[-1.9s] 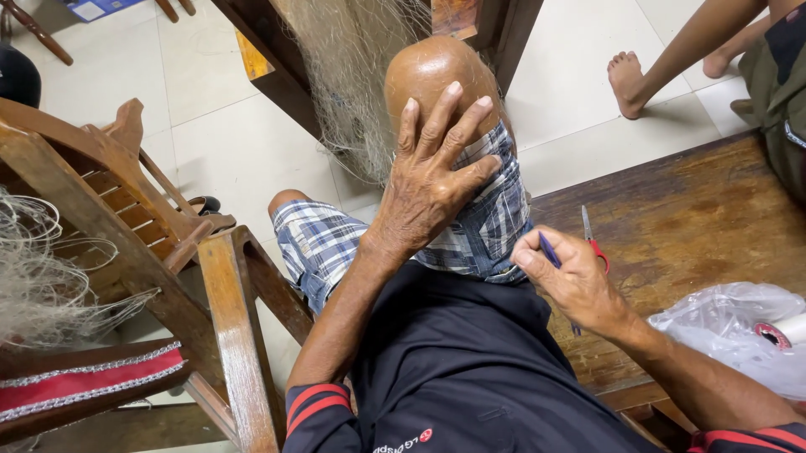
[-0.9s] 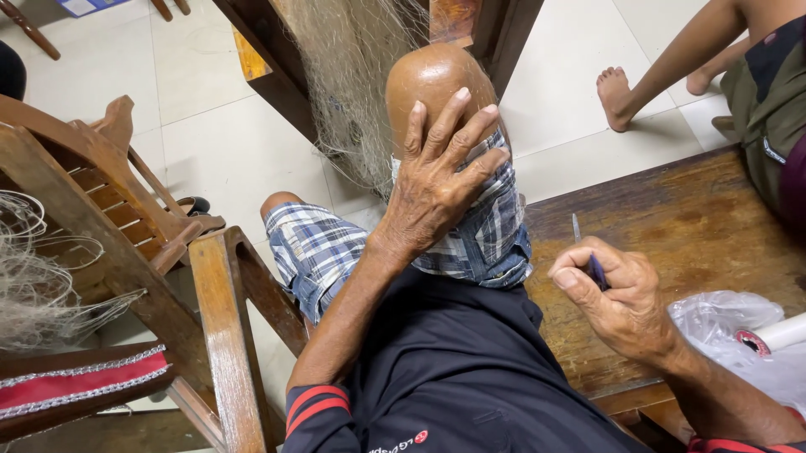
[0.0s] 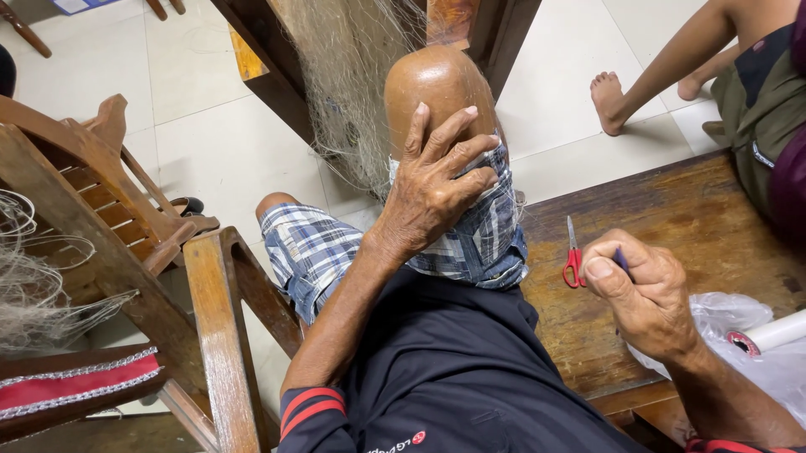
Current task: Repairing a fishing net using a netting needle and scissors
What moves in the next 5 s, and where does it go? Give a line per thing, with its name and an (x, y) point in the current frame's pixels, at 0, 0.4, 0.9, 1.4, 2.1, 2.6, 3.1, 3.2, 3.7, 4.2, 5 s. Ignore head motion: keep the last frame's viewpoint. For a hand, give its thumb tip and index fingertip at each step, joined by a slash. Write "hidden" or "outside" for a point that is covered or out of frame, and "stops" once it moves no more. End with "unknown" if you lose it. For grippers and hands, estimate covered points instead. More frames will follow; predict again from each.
dark blue netting needle: (621, 262) (621, 260) (610, 255) (564, 286) (601, 279) hidden hidden hidden (483, 197) (480, 196) (470, 205)
translucent fishing net: (350, 88) (349, 91) (346, 97) (344, 105) stops
left hand: (489, 173)/(489, 179) (481, 170)/(481, 181) (480, 171)/(479, 176) (487, 242)/(503, 227) (496, 254)/(505, 246) (486, 238)/(488, 236) (475, 226)/(478, 230) (471, 224)/(475, 227) (466, 217)/(470, 218) (457, 213)/(461, 213) (454, 201)/(457, 199)
right hand: (595, 260)/(592, 281) (597, 258)/(595, 282) (586, 255)/(585, 278) (539, 287)/(541, 297) (597, 258)/(591, 244) (629, 244)/(614, 226) (512, 231)/(513, 219) (508, 199)/(506, 197) (495, 174)/(497, 181) (493, 185)/(492, 186) (478, 202)/(467, 197)

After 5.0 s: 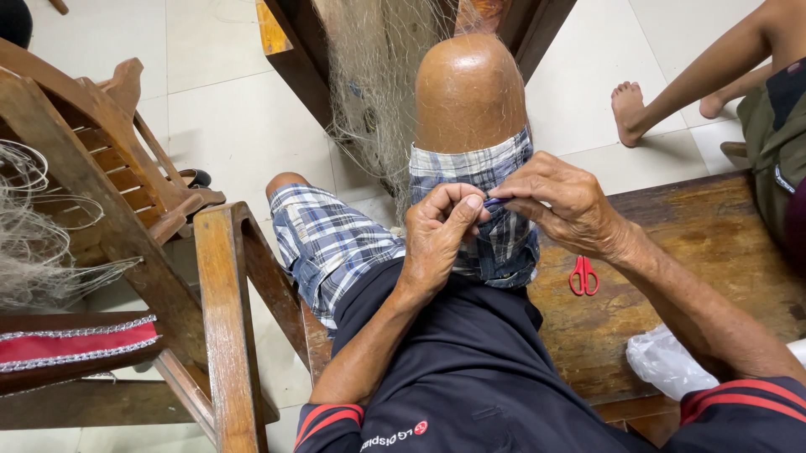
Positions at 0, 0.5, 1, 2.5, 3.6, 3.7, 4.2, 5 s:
dark blue netting needle: (495, 203) (527, 228) (557, 269) (565, 280) (586, 281) (577, 280) (558, 287) (566, 288)
translucent fishing net: (375, 91) (374, 92) (384, 83) (382, 85) (380, 83) (380, 83) (379, 52) (388, 78)
left hand: (477, 197)/(480, 196) (486, 198)/(488, 196) (497, 208)/(501, 203) (509, 161)/(508, 173) (506, 158)/(504, 164) (508, 156)/(503, 163) (433, 105)/(427, 62) (367, 29)/outside
right hand: (504, 200)/(493, 194) (531, 215)/(519, 212) (573, 254)/(562, 252) (536, 263)/(523, 268) (554, 265)/(558, 289) (547, 266)/(549, 285) (531, 276)/(526, 290) (532, 273)/(528, 278)

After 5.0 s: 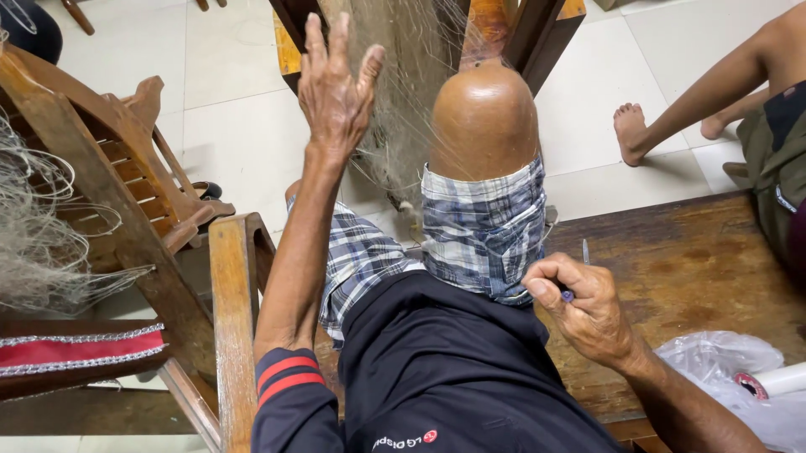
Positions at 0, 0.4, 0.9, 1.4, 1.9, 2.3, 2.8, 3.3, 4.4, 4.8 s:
dark blue netting needle: (567, 296) (557, 254) (516, 295) (543, 260) (504, 259) (474, 259) (438, 258) (432, 259) (438, 241) (429, 238)
red-handled scissors: (586, 253) (586, 253) (586, 253) (586, 253) (586, 253) (586, 253) (586, 253) (582, 272) (592, 242) (596, 204)
translucent fishing net: (397, 94) (398, 94) (384, 100) (340, 110) (336, 110) (350, 99) (362, 100) (373, 105) (366, 113) (361, 113)
left hand: (378, 49)/(341, 10) (363, 45)/(341, 29) (319, 124)/(314, 98) (421, 238)/(407, 211) (485, 272)/(488, 255) (468, 270)/(473, 261) (438, 249)/(439, 250) (431, 243)/(434, 244) (441, 228)/(444, 229) (430, 224)/(434, 224)
right hand: (533, 281)/(530, 287) (524, 244)/(518, 249) (483, 279)/(474, 283) (518, 258)/(501, 248) (501, 290)/(491, 222) (517, 267)/(480, 229) (546, 264)/(529, 252) (562, 282)/(594, 268) (594, 240)/(585, 228) (602, 227)/(572, 194)

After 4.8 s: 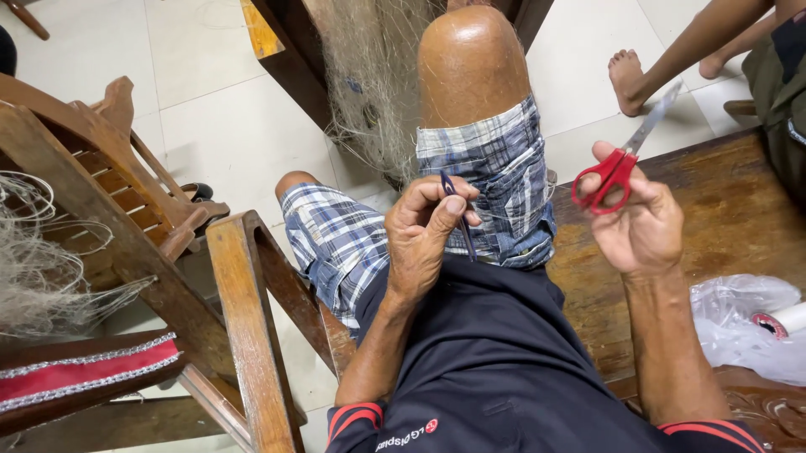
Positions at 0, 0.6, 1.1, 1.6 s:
red-handled scissors: (623, 157) (562, 230) (524, 244) (521, 233)
right hand: (634, 181)/(597, 150) (561, 276)/(531, 230) (559, 291)/(495, 258) (547, 266)/(495, 248)

